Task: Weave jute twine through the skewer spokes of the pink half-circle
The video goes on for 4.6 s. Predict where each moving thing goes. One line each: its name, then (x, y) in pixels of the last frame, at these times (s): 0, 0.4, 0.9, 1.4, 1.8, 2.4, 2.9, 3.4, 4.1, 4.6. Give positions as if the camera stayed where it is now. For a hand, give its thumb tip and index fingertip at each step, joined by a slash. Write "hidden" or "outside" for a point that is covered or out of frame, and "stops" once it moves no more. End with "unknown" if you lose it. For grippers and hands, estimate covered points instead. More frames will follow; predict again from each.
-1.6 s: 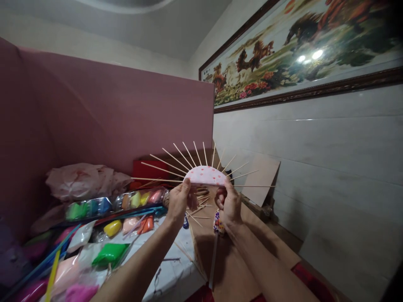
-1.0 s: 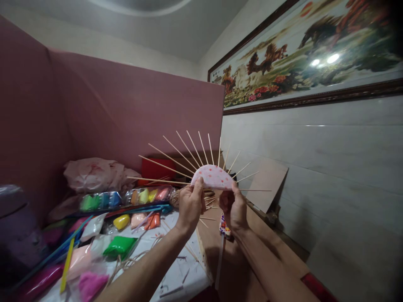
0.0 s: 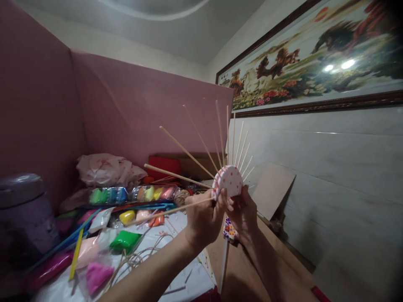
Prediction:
pink dotted half-circle with skewer spokes: (228, 181) (232, 186) (231, 188) (230, 187) (231, 190) (221, 178) (216, 183) (217, 187) (215, 191) (218, 188)
left hand: (223, 193)/(220, 211) (229, 200)/(224, 215) (231, 203)/(225, 215) (230, 202)/(225, 215) (236, 205)/(224, 215) (212, 186)/(214, 200) (211, 184)/(215, 184) (212, 189)/(220, 186) (218, 204)/(218, 198) (215, 191)/(221, 187)
right hand: (244, 185)/(234, 192) (243, 185)/(232, 187) (242, 185)/(231, 188) (241, 186)/(231, 188) (240, 185)/(230, 185) (241, 184)/(234, 191) (223, 199)/(221, 201) (226, 206)/(226, 209) (224, 214)/(223, 201) (229, 205)/(230, 208)

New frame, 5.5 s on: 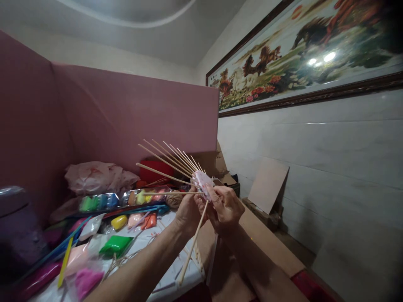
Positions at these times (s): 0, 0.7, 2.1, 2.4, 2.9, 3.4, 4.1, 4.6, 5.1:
pink dotted half-circle with skewer spokes: (203, 184) (201, 186) (192, 188) (193, 190) (192, 190) (191, 189) (192, 181) stops
left hand: (200, 182)/(212, 185) (192, 180)/(204, 183) (190, 177)/(194, 186) stops
right hand: (207, 201)/(205, 184) (205, 202)/(203, 188) (199, 196)/(198, 193) (198, 197)/(198, 194) (198, 198)/(198, 194) (199, 197)/(198, 193) (201, 196)/(200, 192) (206, 197)/(200, 193) (201, 200)/(202, 189)

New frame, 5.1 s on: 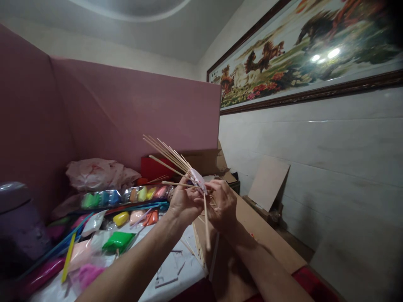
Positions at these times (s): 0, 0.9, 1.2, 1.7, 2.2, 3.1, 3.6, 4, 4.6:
pink dotted half-circle with skewer spokes: (196, 179) (209, 173) (210, 175) (199, 175) (187, 178) (186, 178) (186, 178) (189, 178) (193, 178)
right hand: (203, 197)/(205, 186) (223, 182)/(223, 182) (222, 183)/(222, 182) (216, 183)/(214, 181) (203, 190)/(202, 193) (208, 190)/(201, 185) (216, 189)/(210, 188) (218, 186)/(212, 183) (220, 185)/(214, 184)

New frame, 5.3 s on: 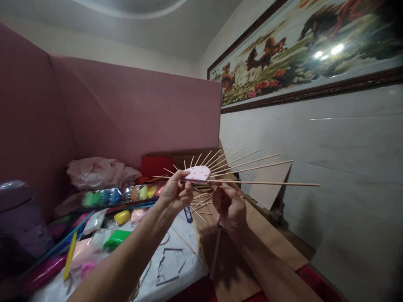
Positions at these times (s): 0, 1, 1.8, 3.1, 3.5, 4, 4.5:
left hand: (189, 173)/(187, 181) (187, 172)/(185, 186) (185, 172)/(184, 184) (184, 169)/(182, 186) (186, 172)/(190, 182) (188, 180)/(196, 180) (188, 179)/(191, 183)
right hand: (223, 185)/(215, 185) (222, 193)/(213, 190) (220, 195)/(210, 193) (215, 198)/(206, 194) (210, 194)/(210, 183) (220, 187)/(213, 183) (220, 185)/(217, 178)

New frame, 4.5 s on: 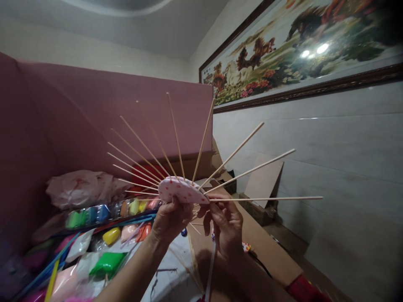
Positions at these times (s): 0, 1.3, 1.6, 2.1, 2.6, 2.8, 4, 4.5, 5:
pink dotted half-circle with skewer spokes: (182, 190) (177, 199) (176, 198) (175, 198) (175, 197) stops
left hand: (178, 199)/(182, 202) (178, 211)/(174, 203) (177, 208)/(173, 205) (177, 208)/(174, 206) (176, 206)/(177, 199) stops
right hand: (211, 206)/(209, 198) (211, 203)/(210, 205) (209, 203)/(209, 200) (207, 202)/(205, 204) (204, 205)/(205, 202) (203, 206)/(205, 201) (202, 207)/(205, 204) (199, 209)/(201, 204) (200, 206)/(203, 204)

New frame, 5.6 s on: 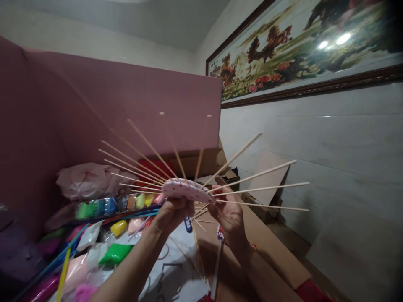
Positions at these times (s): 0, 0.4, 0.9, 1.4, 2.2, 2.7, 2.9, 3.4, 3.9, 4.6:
pink dotted half-circle with skewer spokes: (187, 190) (212, 186) (220, 180) (219, 181) (218, 182) (215, 185) (221, 192) (225, 190) (223, 191) (229, 190)
left hand: (187, 199)/(188, 194) (211, 210)/(211, 202) (191, 200)/(190, 192) (189, 198)/(188, 190) (197, 195)/(193, 194) (198, 190)/(203, 192) (206, 196)/(210, 200) (213, 202)/(214, 202) (211, 198)/(212, 205) (198, 192)/(197, 189)
right hand: (210, 205)/(214, 190) (220, 194)/(219, 195) (231, 187)/(228, 187) (229, 188)/(226, 188) (228, 188)/(224, 187) (228, 192)/(220, 187) (228, 193)/(217, 190) (230, 190)/(223, 186) (225, 192)/(223, 190) (229, 190)/(227, 187)

